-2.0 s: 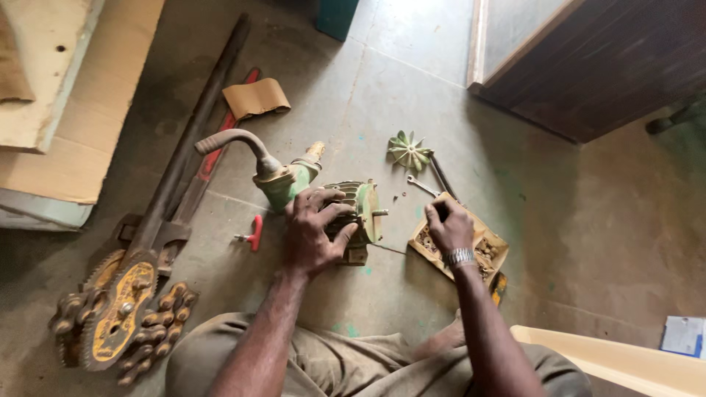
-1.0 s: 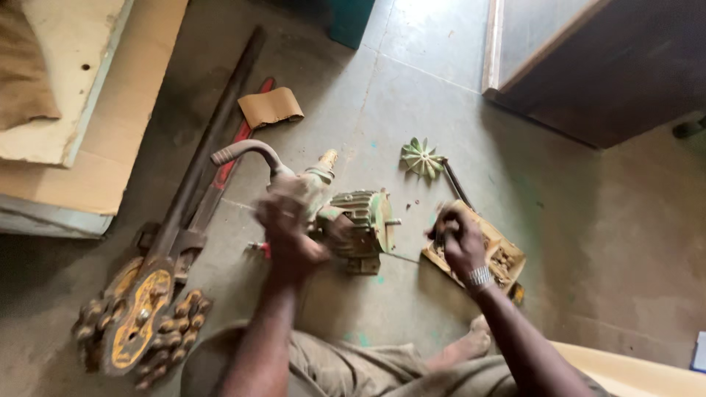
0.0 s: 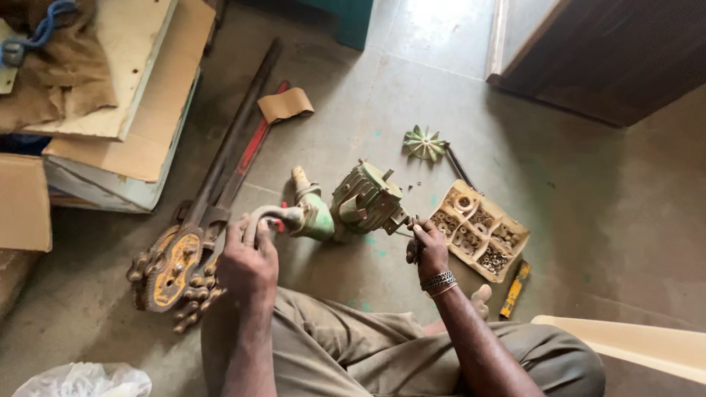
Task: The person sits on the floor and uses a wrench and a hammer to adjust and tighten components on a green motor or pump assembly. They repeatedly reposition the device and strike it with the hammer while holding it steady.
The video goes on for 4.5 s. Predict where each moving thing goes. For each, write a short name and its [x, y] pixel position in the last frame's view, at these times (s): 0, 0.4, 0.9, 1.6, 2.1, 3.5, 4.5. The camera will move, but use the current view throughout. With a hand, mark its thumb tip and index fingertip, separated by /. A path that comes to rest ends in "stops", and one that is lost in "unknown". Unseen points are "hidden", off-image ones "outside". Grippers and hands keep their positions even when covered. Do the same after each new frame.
green motor pump assembly: [340, 210] [343, 191] [335, 197] [329, 192] stops
small steel wrench: [415, 232] [420, 204] [415, 193] [417, 194] [423, 210] [398, 212] [398, 196]
left hand: [261, 221]/[247, 220] [330, 200]/[314, 175] [377, 203]/[370, 169] [369, 211]/[384, 185] [373, 210]/[387, 184] [375, 209]/[386, 191] [369, 209]/[383, 186]
right hand: [418, 225]/[412, 227] [418, 200]/[413, 199] [419, 195]/[415, 188] [411, 201]/[414, 196] [426, 215]/[421, 208] [410, 218]/[404, 209] [405, 189]/[410, 184]

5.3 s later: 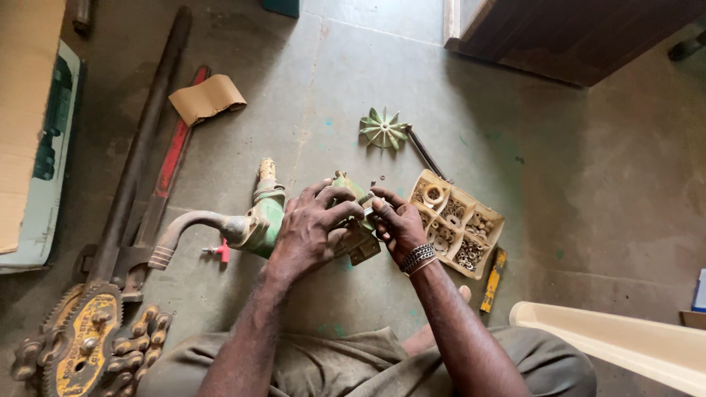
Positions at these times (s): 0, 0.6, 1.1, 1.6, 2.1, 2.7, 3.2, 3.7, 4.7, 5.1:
small steel wrench: [374, 208] [377, 213] [374, 228] [346, 239] [386, 226] [373, 229] [356, 259] [376, 234] [357, 242] [367, 245]
right hand: [376, 201]/[371, 191] [390, 202]/[376, 201] [390, 229]/[387, 237] [343, 247]/[339, 254] [396, 221]/[391, 231] [382, 226]/[382, 243] [358, 255]/[352, 269] [384, 230]/[387, 250] [365, 239]/[352, 249] [375, 236]/[367, 255]

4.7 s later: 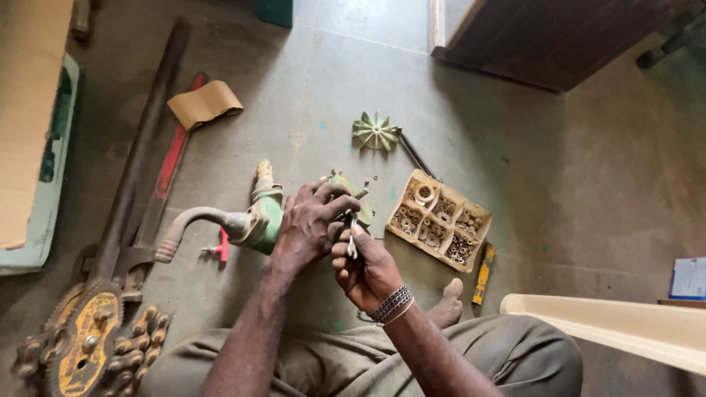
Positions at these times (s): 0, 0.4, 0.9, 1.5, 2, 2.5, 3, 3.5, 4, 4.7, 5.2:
small steel wrench: [353, 237] [363, 239] [380, 223] [361, 244] [377, 235] [368, 224] [348, 219] [366, 256] [370, 225] [366, 234] [360, 228]
left hand: [347, 224]/[355, 205] [354, 223]/[356, 205] [343, 229]/[352, 201] [345, 228]/[357, 211] [342, 228]/[355, 204] [342, 230]/[352, 195] [352, 226]/[339, 183] [342, 224]/[335, 184] [345, 226]/[347, 190] [350, 231]/[356, 208] [348, 225]/[339, 174]
right hand: [360, 233]/[348, 243] [370, 230]/[363, 248] [387, 225]/[385, 242] [368, 229]/[358, 243] [384, 229]/[381, 250] [378, 224]/[378, 244] [352, 216]/[340, 225] [378, 254]/[377, 244] [381, 240]/[378, 233] [374, 250]/[366, 241] [370, 246]/[362, 236]

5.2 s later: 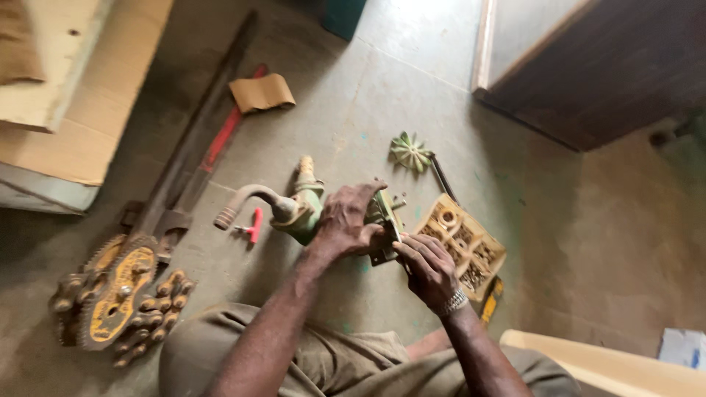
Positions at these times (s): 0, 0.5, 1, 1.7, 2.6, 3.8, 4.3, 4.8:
small steel wrench: [397, 235] [399, 234] [401, 234] [406, 236] [420, 243] hidden [434, 213] [412, 238]
left hand: [379, 231]/[384, 182] [378, 229]/[370, 161] [379, 227]/[373, 164] [373, 228]/[383, 180] stops
right hand: [402, 254]/[399, 242] [408, 173]/[404, 177] [407, 249]/[404, 241] [407, 247]/[402, 239] [417, 240]/[415, 234] [398, 192]/[404, 195] [436, 207]/[433, 204] [411, 242]/[409, 233]

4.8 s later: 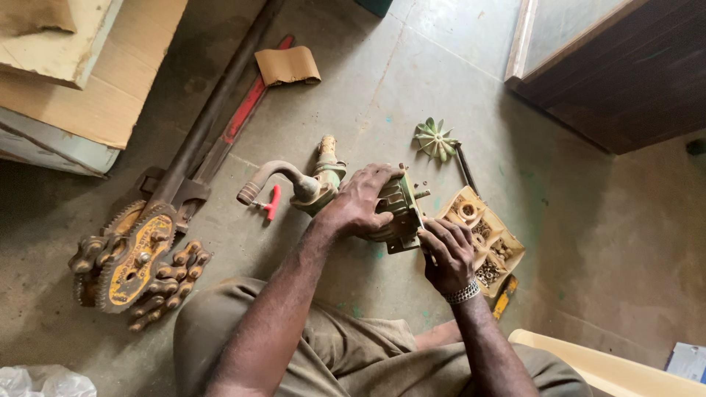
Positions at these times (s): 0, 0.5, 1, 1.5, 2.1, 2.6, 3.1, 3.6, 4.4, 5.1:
green motor pump assembly: [347, 201] [346, 201] [346, 202] [347, 200] [347, 202] [348, 202] [346, 200] [343, 200] [352, 211] [356, 213]
small steel wrench: [425, 234] [438, 218] [451, 202] [424, 234] [437, 221] [448, 209] [424, 241] [416, 257] [406, 275] [406, 275]
left hand: [389, 217]/[397, 169] [388, 216]/[397, 169] [388, 215]/[397, 169] [388, 216]/[397, 170] [386, 219]/[398, 172] [389, 218]/[397, 170] [386, 216]/[396, 169] [385, 216]/[395, 169] [341, 236]/[338, 226] [348, 237]/[341, 237]
right hand: [423, 238]/[423, 228] [415, 193]/[417, 193] [455, 193]/[448, 192] [423, 238]/[422, 228] [418, 179]/[425, 184] [445, 203]/[444, 202] [421, 239]/[421, 226] [439, 227]/[438, 239] [418, 226]/[421, 224] [418, 227]/[416, 217]

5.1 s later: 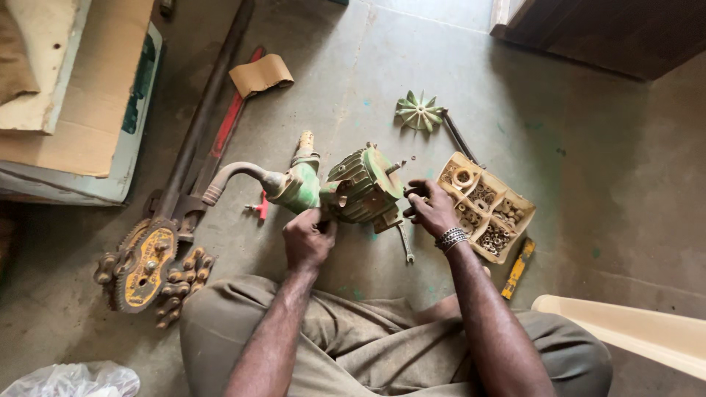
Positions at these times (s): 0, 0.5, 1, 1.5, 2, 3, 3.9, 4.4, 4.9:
green motor pump assembly: [334, 191] [336, 192] [336, 193] [333, 193] [333, 191] [334, 194] [331, 159] stops
small steel wrench: [405, 243] [405, 243] [405, 243] [405, 243] [405, 243] [405, 243] [405, 205] [402, 203] [393, 227]
left hand: [333, 215]/[326, 217] [333, 219]/[329, 214] [333, 218]/[328, 215] [332, 219]/[327, 213] [331, 218]/[327, 213] [326, 212]/[265, 189] [297, 147]/[256, 126] [374, 194]/[356, 146] [373, 192]/[355, 147]
right hand: [412, 195]/[411, 186] [406, 186]/[410, 196] [405, 190]/[409, 191] [392, 173]/[394, 180] [390, 183]/[392, 182] [411, 213]/[416, 208] [409, 215]/[405, 214] [409, 209]/[407, 210] [394, 227]/[387, 234]

